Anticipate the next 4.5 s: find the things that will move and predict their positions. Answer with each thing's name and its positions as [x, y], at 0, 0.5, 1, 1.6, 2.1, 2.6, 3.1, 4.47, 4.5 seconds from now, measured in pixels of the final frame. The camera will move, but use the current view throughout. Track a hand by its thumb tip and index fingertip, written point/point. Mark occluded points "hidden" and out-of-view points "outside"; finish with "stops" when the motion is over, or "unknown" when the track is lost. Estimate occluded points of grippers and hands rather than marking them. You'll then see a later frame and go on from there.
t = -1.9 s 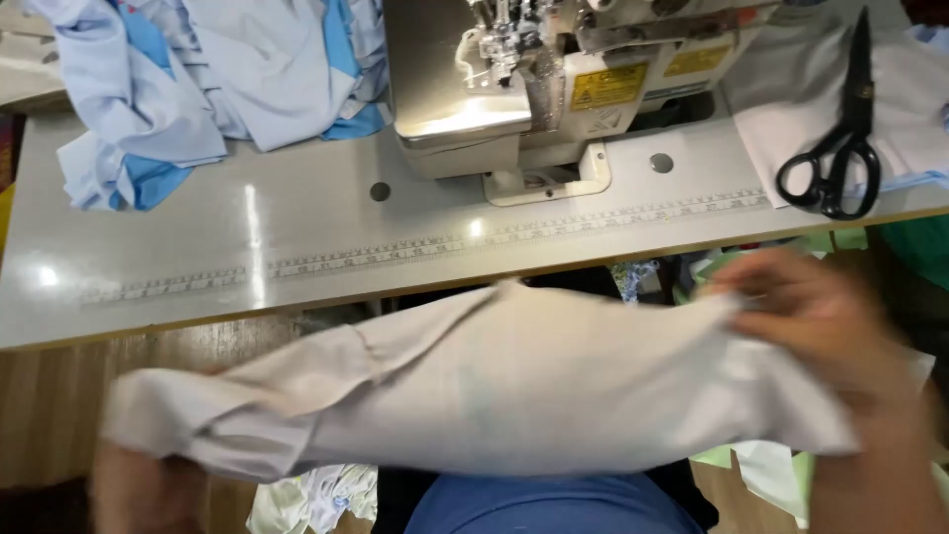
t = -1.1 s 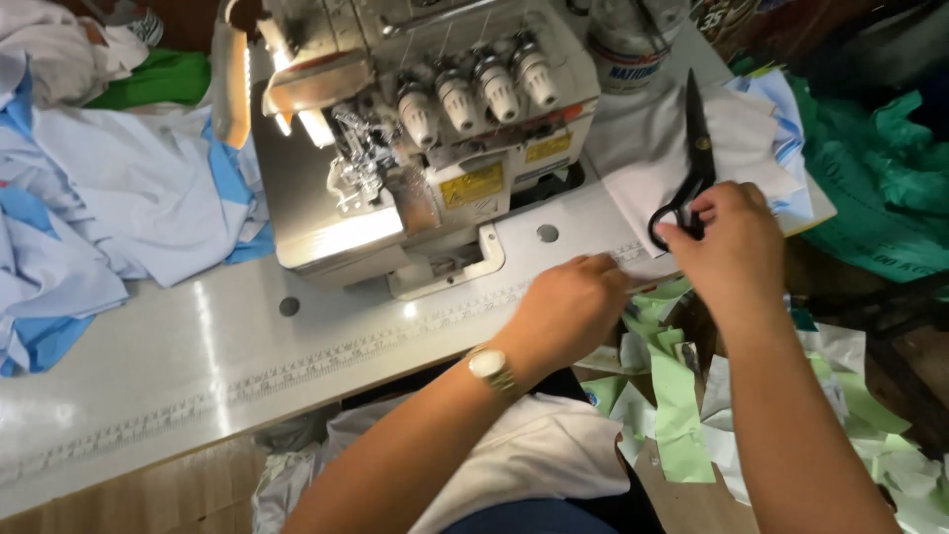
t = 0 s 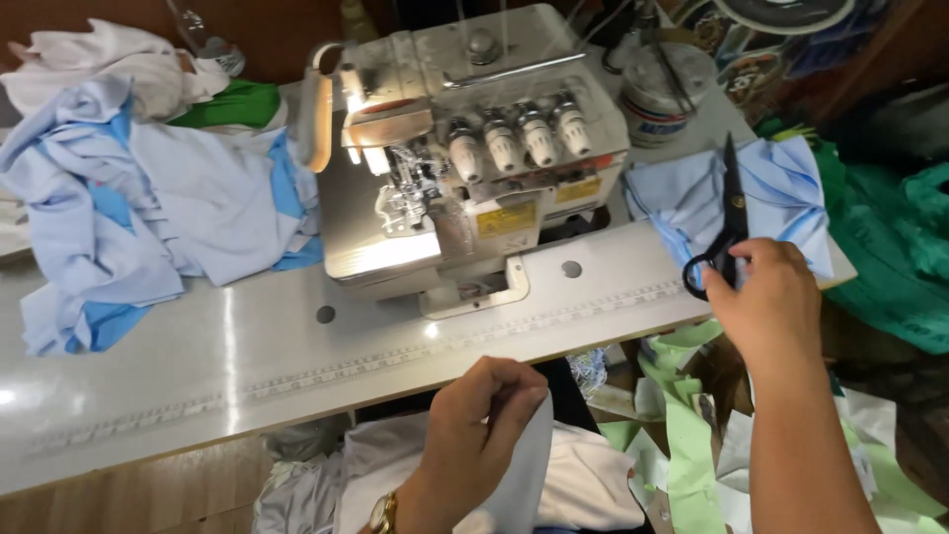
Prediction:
small orange fabric piece with white back: [522, 475] [472, 451] [441, 454] [431, 533] [458, 514] [449, 434] [440, 476] [421, 344] [420, 344]
left hand: [538, 391]/[539, 388] [437, 415]/[429, 441] [388, 427]/[379, 442] [434, 490]/[418, 503] [469, 454]/[429, 438] [468, 475]/[456, 469] [378, 440]/[401, 443] [368, 257]/[373, 247] [368, 259]/[371, 250]
right hand: [707, 268]/[736, 251] [494, 464]/[492, 437] [580, 401]/[566, 402] [469, 520]/[470, 519] [474, 502]/[486, 489] [483, 469]/[459, 467] [495, 460]/[506, 454] [494, 342]/[496, 345] [492, 343]/[495, 348]

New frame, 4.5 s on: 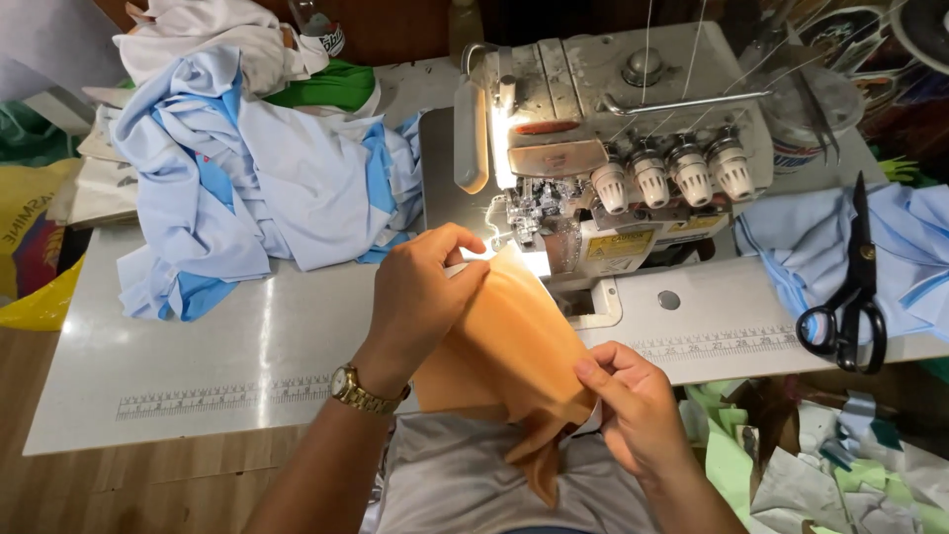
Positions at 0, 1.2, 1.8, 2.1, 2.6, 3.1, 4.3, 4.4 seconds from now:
small orange fabric piece with white back: [507, 356] [579, 431] [566, 409] [570, 416] [561, 409] [512, 347] [496, 342] [488, 341]
left hand: [474, 267]/[478, 257] [506, 484]/[504, 488] [513, 423]/[556, 399] [549, 446]/[554, 385] [550, 379]/[525, 407] [464, 274]/[467, 259] [401, 298]/[399, 294] [379, 274]/[379, 260]
right hand: [583, 365]/[584, 370] [644, 417]/[650, 394] [582, 422]/[584, 392] [589, 401]/[585, 390] [589, 399]/[595, 403] [561, 347]/[571, 329] [589, 400]/[584, 384] [595, 423]/[589, 405]

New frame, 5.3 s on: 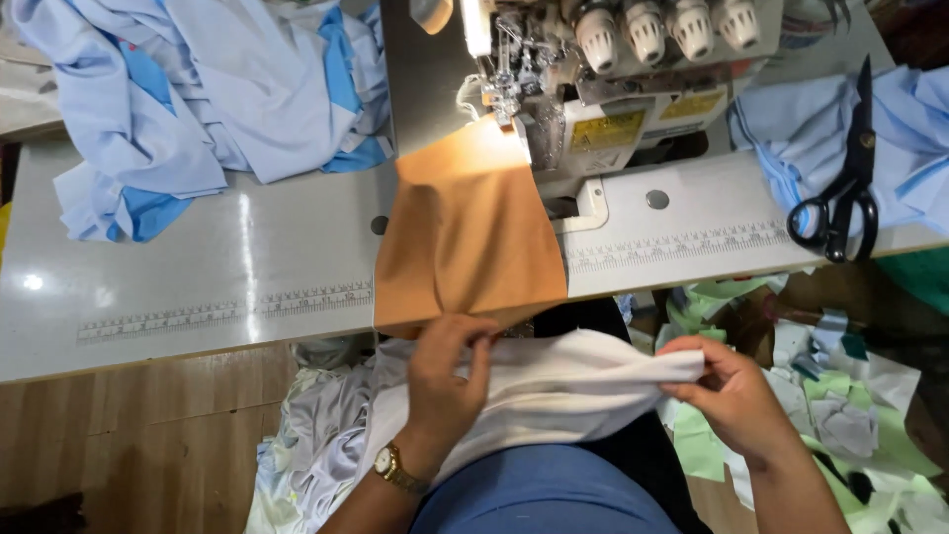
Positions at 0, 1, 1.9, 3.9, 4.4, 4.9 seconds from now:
large white and orange shirt body: [541, 389] [424, 464] [447, 393] [512, 495] outside [502, 533]
left hand: [487, 337]/[496, 330] [564, 437]/[552, 435] [546, 423]/[556, 383] outside [443, 480]/[387, 510] [532, 496]/[512, 413]
right hand: [665, 392]/[663, 358] [561, 434]/[587, 429] [580, 423]/[577, 421] unknown

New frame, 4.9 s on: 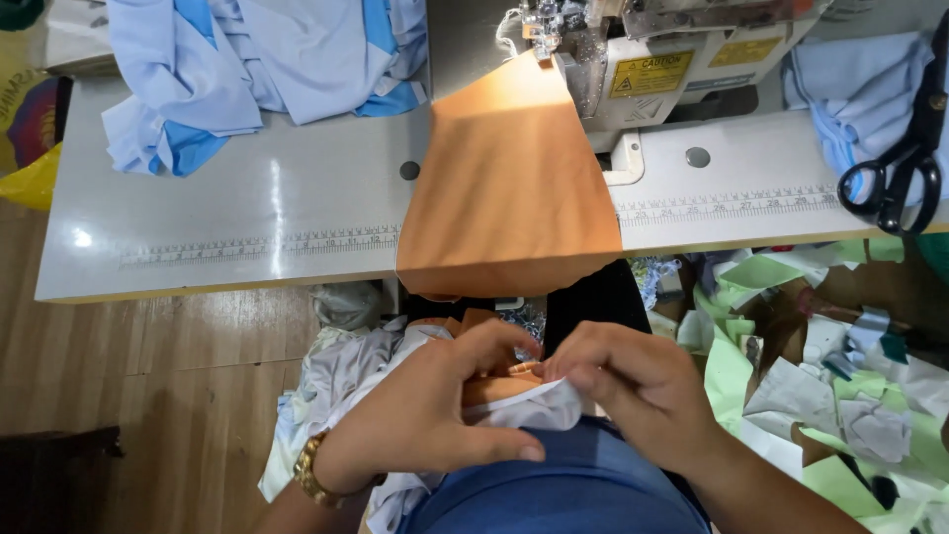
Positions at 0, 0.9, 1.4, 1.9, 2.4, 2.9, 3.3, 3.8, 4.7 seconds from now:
large white and orange shirt body: [512, 400] [511, 375] [505, 297] [509, 258] [498, 257] [507, 264] [510, 262] [496, 260] [501, 262]
left hand: [540, 441]/[525, 365] [490, 303]/[498, 313] [487, 151]/[481, 144] [485, 44]/[483, 51] [486, 63]/[474, 77] [494, 59]/[475, 70] [493, 51]/[474, 59] [499, 50]/[479, 57] [488, 175]/[446, 148]
right hand: [567, 371]/[553, 382] [561, 311]/[561, 305] [582, 245]/[576, 248] [567, 143]/[582, 139] [553, 176]/[552, 190] [559, 155]/[557, 194] [564, 141]/[563, 176] [558, 178]/[560, 194] [569, 243]/[580, 234]

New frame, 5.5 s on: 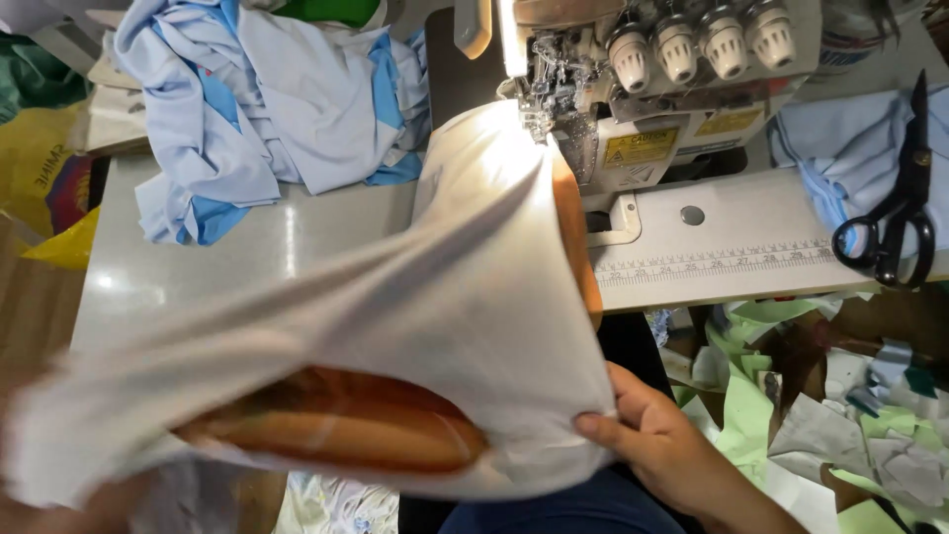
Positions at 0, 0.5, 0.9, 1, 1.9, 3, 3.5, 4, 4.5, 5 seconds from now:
large white and orange shirt body: [400, 341] [329, 211] [293, 201] [295, 197] [310, 200] [356, 216] [345, 197] [316, 195] [363, 210] [353, 209]
small orange fabric piece with white back: [572, 237] [572, 237] [520, 272] [513, 277] [501, 316] hidden [535, 279] [486, 298] [457, 413] [478, 376]
right hand: [584, 419]/[562, 372] [468, 426]/[476, 398] [571, 280]/[602, 229] [540, 289]/[552, 254] [512, 357]/[488, 348] [531, 360]/[537, 370] [522, 324]/[510, 315] [468, 367]/[455, 341] [463, 362]/[466, 364] [495, 347]/[484, 351]

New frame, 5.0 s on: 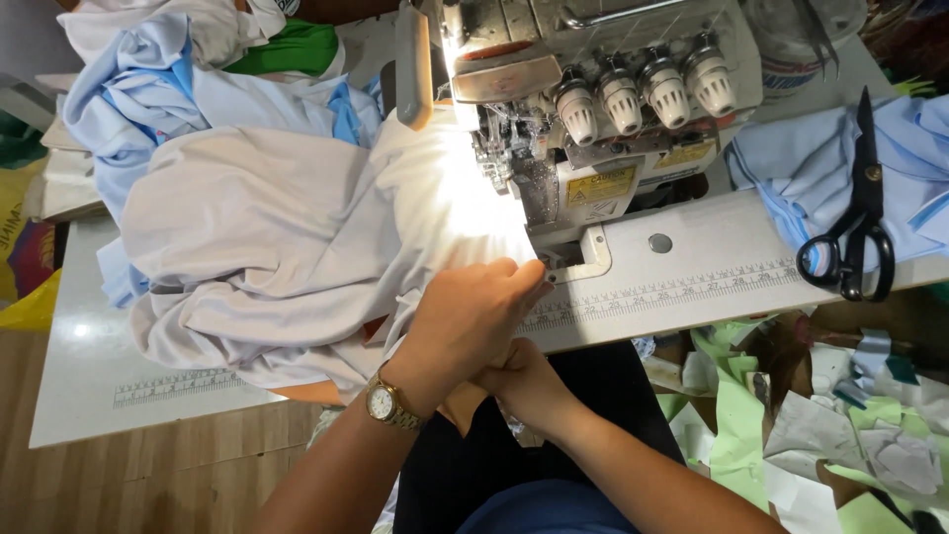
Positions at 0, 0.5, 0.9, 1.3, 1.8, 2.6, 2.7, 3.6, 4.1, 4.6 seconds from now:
large white and orange shirt body: [319, 252] [262, 246] [265, 252] [243, 240] [259, 243] [330, 240] [331, 238] [308, 238] [337, 252] [330, 244]
small orange fabric piece with white back: [463, 405] [486, 307] [497, 291] [494, 311] [471, 311] hidden hidden [484, 322] [477, 361] [469, 399]
left hand: [528, 293]/[519, 296] [456, 169]/[439, 198] [431, 240]/[414, 259] [333, 263]/[352, 246] [369, 170]/[388, 181] [498, 366]/[507, 363] [504, 355]/[507, 353] [387, 317]/[407, 324] [485, 375]/[497, 376] [501, 304]/[497, 310]
right hand: [479, 373]/[467, 378] [462, 350]/[457, 343] [470, 353]/[477, 375] [451, 377]/[435, 367] [437, 380]/[427, 368] [453, 356]/[458, 363] [457, 349]/[464, 359] [449, 408]/[442, 392] [445, 410]/[456, 413] [471, 373]/[492, 386]

